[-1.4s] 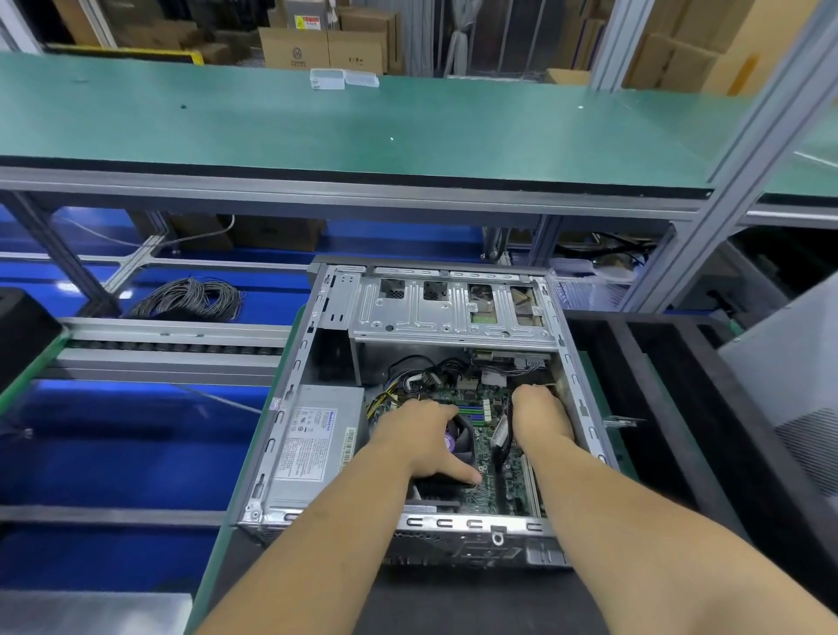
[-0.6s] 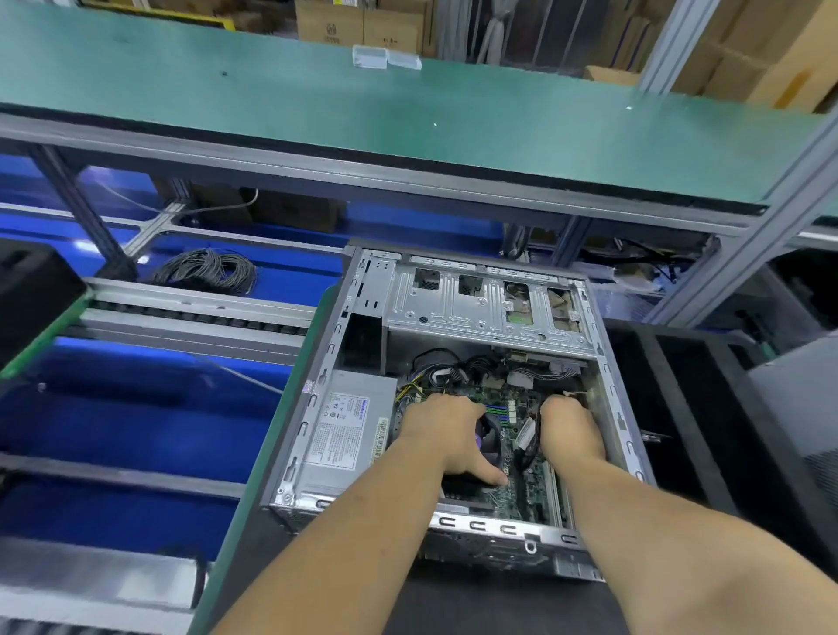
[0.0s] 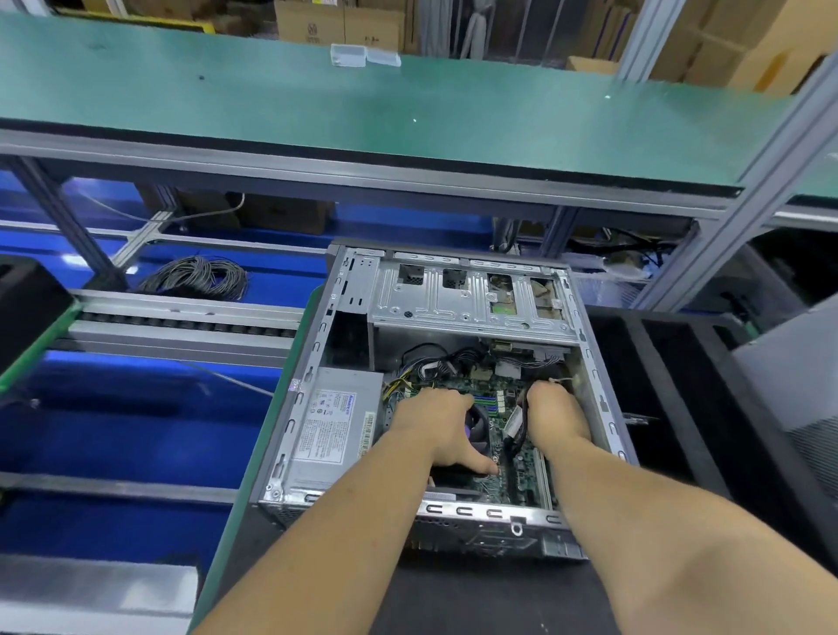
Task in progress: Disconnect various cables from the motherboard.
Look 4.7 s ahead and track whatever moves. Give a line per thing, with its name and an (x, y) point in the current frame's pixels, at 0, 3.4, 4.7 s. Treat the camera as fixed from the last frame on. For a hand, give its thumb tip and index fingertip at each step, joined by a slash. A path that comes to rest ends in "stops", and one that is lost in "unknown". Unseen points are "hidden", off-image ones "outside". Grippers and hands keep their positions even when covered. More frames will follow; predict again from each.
right hand: (556, 423)/(537, 421) (491, 377)/(493, 381) (483, 375)/(489, 385)

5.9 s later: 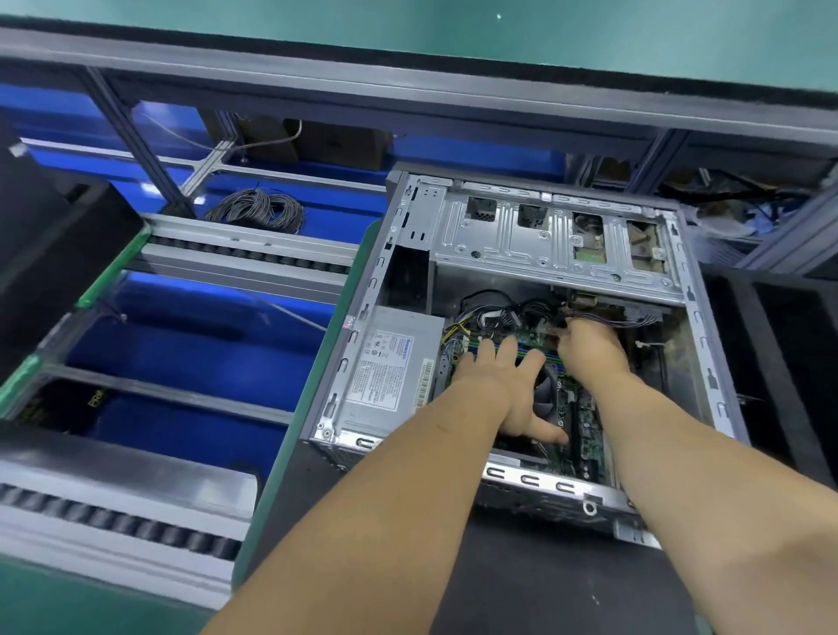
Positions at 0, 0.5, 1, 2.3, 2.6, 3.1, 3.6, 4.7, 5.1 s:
right hand: (571, 337)/(566, 336) (562, 333)/(568, 342) (566, 350)/(568, 365) (528, 328)/(538, 328) (527, 331)/(542, 348) (535, 322)/(544, 355) (534, 320)/(540, 341) (528, 328)/(532, 346) (529, 328)/(532, 349)

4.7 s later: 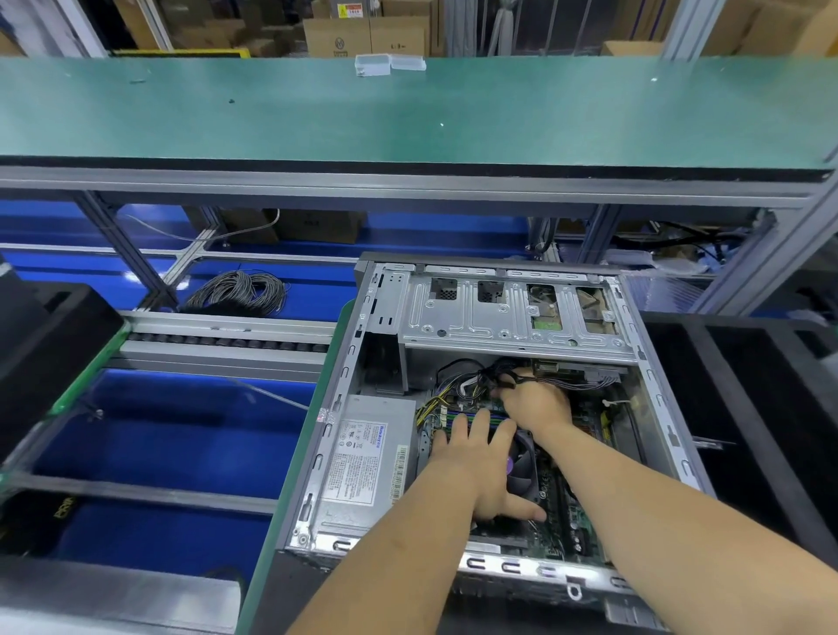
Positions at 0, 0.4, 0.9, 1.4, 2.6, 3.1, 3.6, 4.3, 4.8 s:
right hand: (503, 392)/(511, 409) (505, 392)/(510, 412) (491, 397)/(505, 397) (509, 393)/(506, 389) (510, 382)/(515, 395) (499, 404)/(496, 418) (496, 412)/(495, 427) (497, 398)/(484, 395) (473, 391)/(475, 409)

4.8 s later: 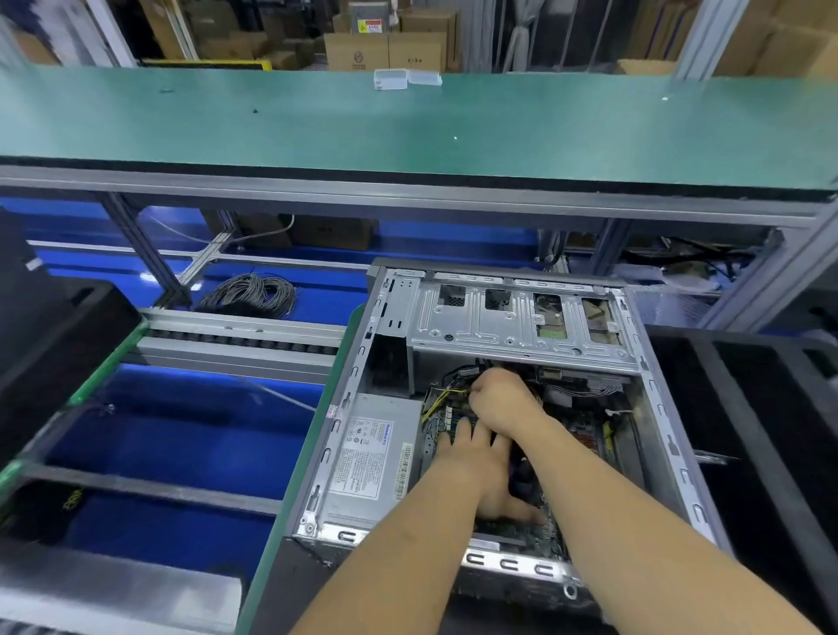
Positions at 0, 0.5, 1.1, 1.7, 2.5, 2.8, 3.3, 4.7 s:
yellow and black power cable bundle: (452, 389) (445, 384) (439, 382) (444, 404) (447, 403) (448, 399) (473, 396) (473, 396)
left hand: (538, 519)/(505, 425) (533, 518)/(501, 426) (536, 521)/(507, 423) (417, 383)/(417, 391) (416, 379)/(403, 402) (416, 380)/(403, 403) (420, 376)/(412, 395) (432, 381)/(421, 395)
right hand: (478, 395)/(479, 413) (448, 391)/(451, 407) (450, 396)/(444, 405) (443, 445)/(440, 424) (451, 416)/(462, 430) (439, 416)/(441, 389) (518, 511)/(474, 535) (494, 532)/(480, 532)

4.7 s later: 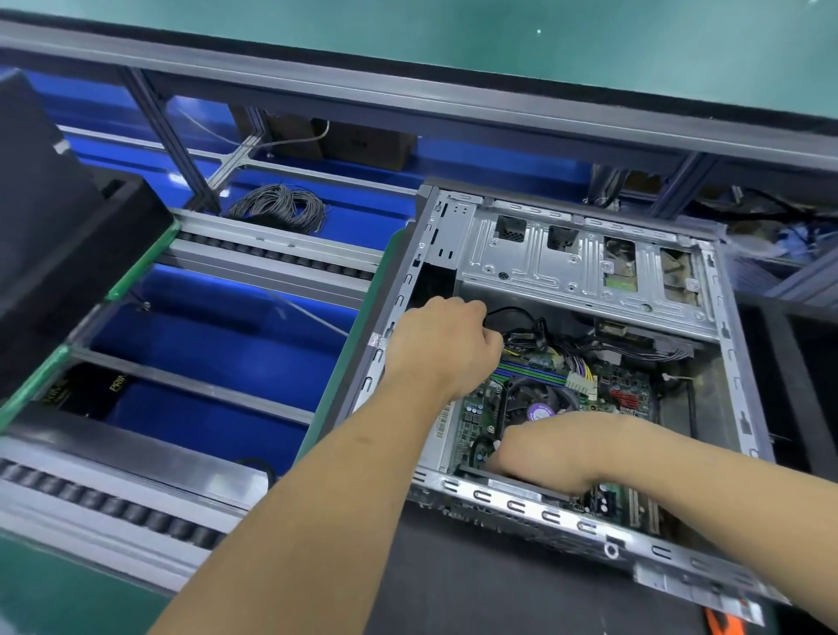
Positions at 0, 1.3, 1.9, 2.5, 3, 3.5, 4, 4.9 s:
thin multicolored fan cable: hidden (573, 475) (567, 474) (564, 481) (560, 463) stops
left hand: (483, 321)/(468, 335) (478, 326)/(467, 343) (478, 325)/(467, 343) (481, 324)/(468, 342) (481, 325)/(467, 344) (481, 323)/(465, 344) (481, 321)/(467, 342) (478, 333)/(457, 356)
right hand: (527, 480)/(511, 475) (616, 500)/(596, 492) (594, 480)/(600, 495) (583, 489)/(592, 501) (611, 455)/(636, 465) (679, 480)/(678, 489) (661, 485)/(666, 496) (655, 471)/(709, 482)

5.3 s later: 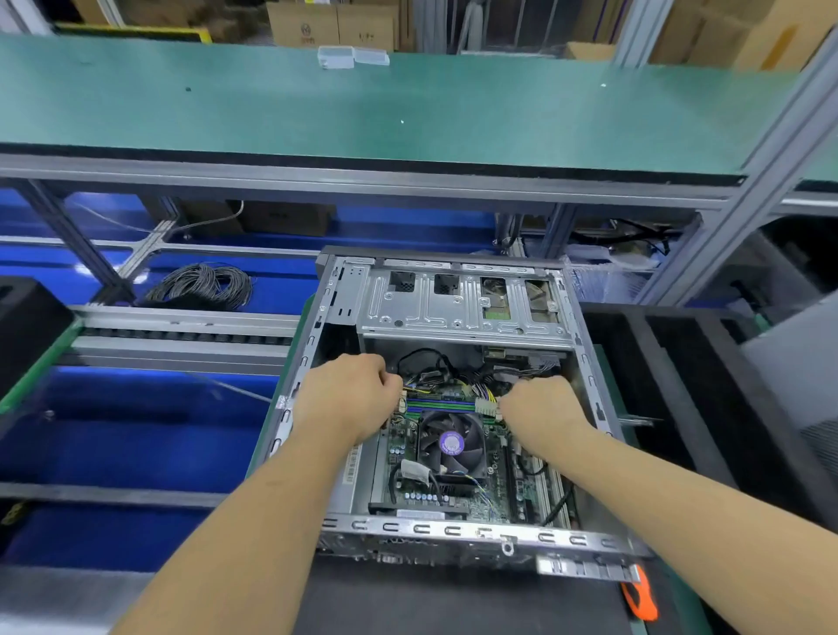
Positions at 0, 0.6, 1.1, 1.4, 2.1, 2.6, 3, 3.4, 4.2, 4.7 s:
black cable with orange-wired connector: (557, 508) (557, 508) (557, 508) (557, 508) (557, 508) (549, 506) (528, 485) stops
right hand: (534, 414)/(527, 420) (554, 433)/(554, 424) (544, 415)/(543, 407) (566, 404)/(557, 412) (564, 407)/(549, 398) (535, 462)/(531, 438) (548, 418)/(543, 406) (541, 404)/(527, 381) (536, 399)/(523, 385) (542, 392)/(527, 381)

